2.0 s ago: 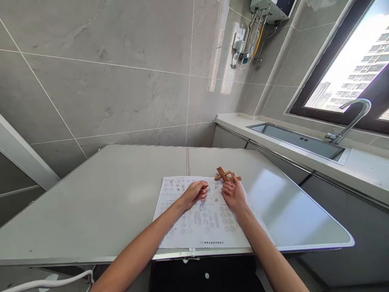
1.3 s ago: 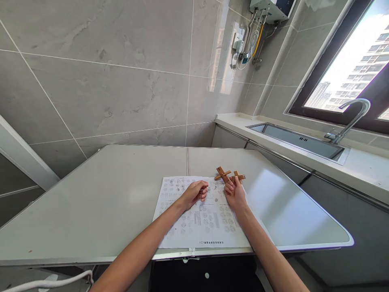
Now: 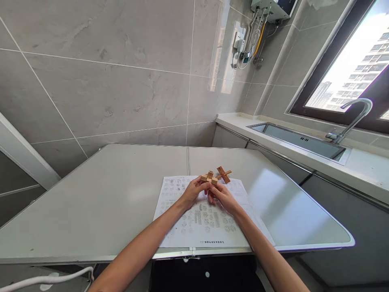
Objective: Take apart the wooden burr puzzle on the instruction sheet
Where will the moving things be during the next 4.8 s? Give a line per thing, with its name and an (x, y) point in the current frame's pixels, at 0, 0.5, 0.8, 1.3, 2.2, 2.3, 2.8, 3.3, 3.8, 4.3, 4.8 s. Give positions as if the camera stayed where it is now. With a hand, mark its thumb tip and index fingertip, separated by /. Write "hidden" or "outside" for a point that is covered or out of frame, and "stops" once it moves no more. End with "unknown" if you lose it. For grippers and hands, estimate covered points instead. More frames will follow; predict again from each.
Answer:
left hand: (211, 184)/(213, 181) (212, 187)/(212, 175) (212, 186)/(210, 172) (213, 185)/(210, 173) (205, 187)/(198, 179) (202, 187)/(197, 180) (204, 183)/(199, 171) (205, 177)/(205, 176) stops
right hand: (209, 185)/(206, 190) (209, 185)/(207, 183) (211, 184)/(208, 180) (211, 183)/(211, 180) (215, 179)/(215, 177) (215, 180)/(215, 177) (214, 181)/(214, 179) (213, 182)/(212, 180) (215, 181)/(214, 181) (215, 180)/(210, 184) (214, 182)/(210, 185)

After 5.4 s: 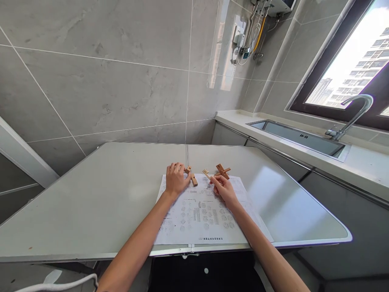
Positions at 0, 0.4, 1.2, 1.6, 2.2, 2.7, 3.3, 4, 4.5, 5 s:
light wooden burr puzzle: (193, 177) (193, 178) (196, 181) (197, 181) (197, 184) hidden hidden (173, 177) stops
left hand: (189, 172)/(188, 173) (191, 177)/(189, 177) (195, 183)/(195, 170) (201, 191)/(197, 176) (205, 189)/(202, 179) (185, 175)/(183, 171) (183, 175)/(183, 173) (192, 178)/(196, 175) (206, 192)/(211, 193) (206, 192)/(211, 194)
right hand: (211, 177)/(212, 183) (210, 178)/(212, 183) (208, 182)/(210, 186) (206, 183)/(209, 187) (205, 186)/(204, 187) (207, 186)/(206, 189) (207, 186)/(206, 190) (208, 185)/(206, 188) (215, 181)/(220, 169) (216, 179)/(218, 170)

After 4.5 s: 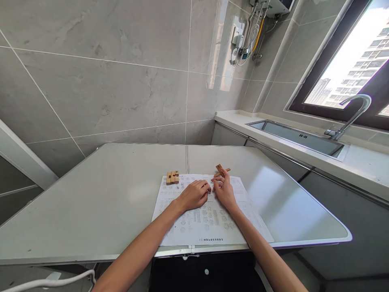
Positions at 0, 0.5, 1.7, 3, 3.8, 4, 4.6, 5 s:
brown wooden cross puzzle: (221, 171) (219, 172) (207, 181) (213, 175) (211, 175) (212, 174) (205, 180) (206, 182)
left hand: (206, 193)/(211, 194) (206, 193)/(211, 194) (215, 192)/(205, 172) (211, 183)/(206, 177) (207, 178)/(206, 184) (207, 177)/(207, 180) (214, 194)/(209, 171) (216, 197)/(210, 172)
right hand: (215, 181)/(220, 170) (216, 180)/(218, 170) (213, 181)/(212, 180) (216, 178)/(218, 179) (215, 178)/(216, 181) (216, 178)/(216, 179) (212, 182)/(210, 180) (214, 181)/(211, 179)

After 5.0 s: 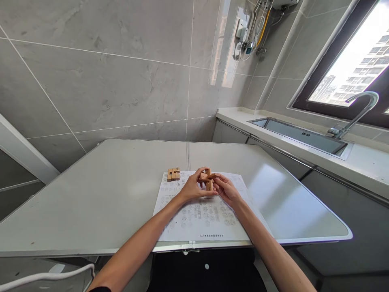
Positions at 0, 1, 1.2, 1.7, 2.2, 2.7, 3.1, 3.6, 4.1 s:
brown wooden cross puzzle: (207, 178) (208, 179) (207, 178) (200, 171) (200, 171) (202, 172) (209, 175) (212, 175) (210, 178)
left hand: (217, 194)/(211, 169) (216, 196)/(212, 172) (216, 194)/(210, 171) (198, 166)/(204, 170) (194, 163)/(206, 172) (195, 163)/(207, 172) (207, 172)/(212, 179) (209, 174)/(210, 185) (209, 175)/(214, 181)
right hand: (215, 178)/(212, 176) (216, 177)/(214, 175) (219, 174)/(218, 173) (217, 173)/(219, 175) (212, 178)/(212, 179) (213, 179)/(212, 177) (206, 183)/(206, 172) (211, 181)/(208, 175) (210, 179)/(208, 182)

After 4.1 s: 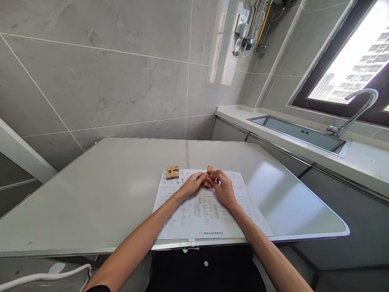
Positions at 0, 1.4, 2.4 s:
brown wooden cross puzzle: (209, 176) (210, 182) (208, 184)
left hand: (209, 174)/(213, 179) (209, 186)/(210, 186) (212, 193)/(208, 179)
right hand: (209, 178)/(208, 180) (217, 175)/(215, 178) (214, 178)/(213, 173)

